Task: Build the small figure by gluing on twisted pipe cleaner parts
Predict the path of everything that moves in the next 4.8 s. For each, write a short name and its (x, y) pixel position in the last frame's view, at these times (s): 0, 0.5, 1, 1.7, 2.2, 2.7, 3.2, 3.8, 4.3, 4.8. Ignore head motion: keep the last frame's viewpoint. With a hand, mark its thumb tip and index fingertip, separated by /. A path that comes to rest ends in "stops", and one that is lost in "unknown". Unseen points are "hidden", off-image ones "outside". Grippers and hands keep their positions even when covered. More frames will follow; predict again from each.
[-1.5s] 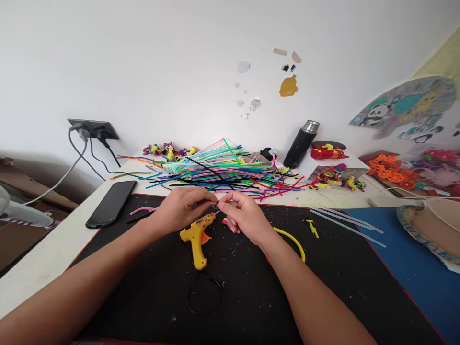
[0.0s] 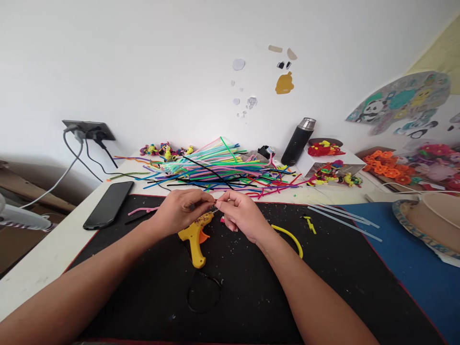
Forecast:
left hand: (211, 204)/(213, 203) (213, 199)/(212, 203) (213, 204)/(210, 209) (214, 209)/(209, 212) (215, 209)/(210, 212) (217, 204)/(210, 207) (218, 200)/(209, 206) (219, 204)/(212, 209) (214, 198)/(208, 204) (217, 206)/(210, 210)

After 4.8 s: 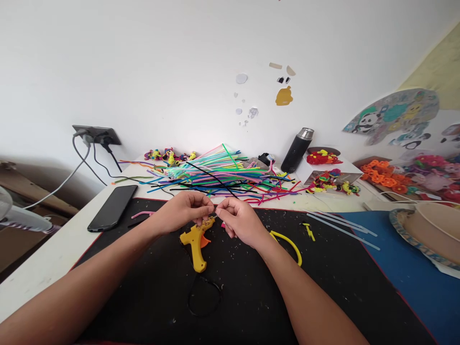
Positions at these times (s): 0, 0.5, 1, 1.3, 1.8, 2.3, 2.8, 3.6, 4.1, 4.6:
yellow hot glue gun: (196, 239) (196, 239) (196, 239) (194, 240) (194, 239) (197, 240) (194, 239) (210, 209) (197, 221) (193, 231)
tiny twisted pipe cleaner piece: (215, 208) (214, 209) (196, 202) hidden hidden hidden hidden hidden hidden hidden
left hand: (219, 210)/(212, 214) (217, 213)/(210, 218) (199, 206)/(193, 209) (176, 247)/(172, 254) (166, 267)/(165, 274) (177, 257)/(181, 262) (189, 277)/(186, 285) (153, 272)/(153, 277) (146, 224)/(148, 225) (157, 212)/(160, 214)
right hand: (216, 210)/(219, 213) (215, 213)/(217, 216) (205, 223)/(208, 226) (191, 251)/(204, 242) (194, 256)/(202, 247) (197, 255)/(205, 252) (195, 246)/(202, 238) (209, 217)/(206, 219) (193, 215)/(190, 234) (181, 236)/(186, 251)

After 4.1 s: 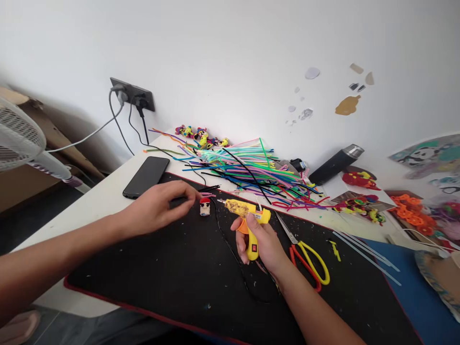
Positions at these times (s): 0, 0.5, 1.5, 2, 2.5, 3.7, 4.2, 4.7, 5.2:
yellow hot glue gun: (251, 218) (234, 224) stops
left hand: (194, 206)/(194, 208) (199, 195)/(199, 198) (197, 204)/(200, 205) (197, 204)/(201, 205) stops
right hand: (247, 211)/(233, 227) (224, 227)/(220, 241) (221, 226)/(224, 245) (220, 225)/(224, 244) (220, 225)/(226, 245) (222, 224)/(225, 240) stops

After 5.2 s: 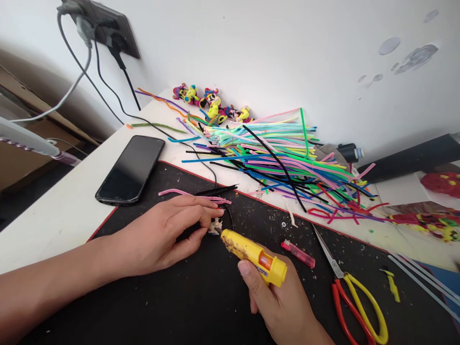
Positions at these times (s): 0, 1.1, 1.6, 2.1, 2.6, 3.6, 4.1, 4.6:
yellow hot glue gun: (255, 258) (258, 258) (265, 256) (263, 249) (249, 260) stops
small figure head with red cap: (215, 224) (216, 224) (216, 225) (215, 226) (215, 243) (215, 243) (213, 222) (216, 226)
tiny twisted pipe cleaner piece: hidden hidden hidden hidden hidden (228, 278) (242, 280) (228, 266)
left hand: (204, 230)/(215, 231) (204, 231)/(215, 232) (204, 231)/(213, 234) (204, 226)/(202, 231) (219, 241)/(204, 244) (227, 282)/(217, 286) (213, 238)/(219, 207) (214, 240)/(222, 212)
right hand: (239, 261)/(240, 279) (241, 261)/(243, 284) (251, 257)/(242, 270) (250, 256)/(260, 255) (265, 278)/(262, 271) (230, 279)/(230, 283) (242, 280)/(243, 283) (228, 267)/(229, 269)

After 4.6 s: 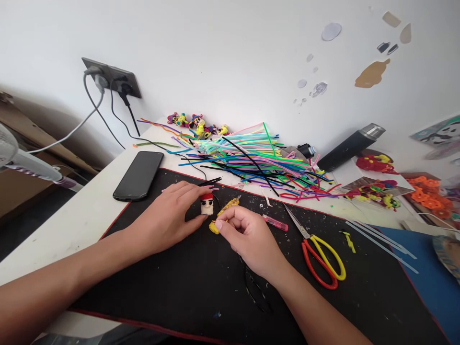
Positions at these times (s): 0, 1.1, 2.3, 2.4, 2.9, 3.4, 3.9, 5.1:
small figure head with red cap: (207, 203) (212, 218) (212, 221) (212, 221) (212, 220) (212, 221) (212, 221) (204, 191)
left hand: (206, 213)/(210, 195) (210, 225)/(219, 208) (208, 229)/(219, 208) (208, 229)/(218, 209) (208, 226)/(218, 207) (209, 226)/(218, 209) (209, 226)/(219, 208) (202, 201)/(207, 178)
right hand: (216, 221)/(217, 227) (212, 224)/(217, 232) (212, 227)/(220, 237) (212, 227)/(221, 238) (212, 227)/(220, 238) (211, 230)/(219, 239) (211, 229)/(220, 240) (271, 183)/(265, 189)

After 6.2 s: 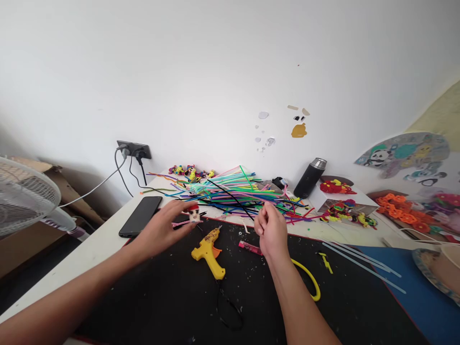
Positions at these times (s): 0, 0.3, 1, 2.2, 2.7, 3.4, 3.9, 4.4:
small figure head with red cap: (194, 214) (194, 220) (194, 234) (188, 231) stops
short pink pipe cleaner: (189, 222) (189, 222) (189, 222) (189, 222) (189, 222) (195, 219) (201, 217) (209, 215)
right hand: (266, 199)/(266, 217) (276, 199)/(276, 212) (249, 204)/(249, 219) (236, 210)/(237, 223) (234, 211)/(234, 225) (228, 217)/(226, 229) (224, 221)/(223, 233) (222, 218)/(221, 225)

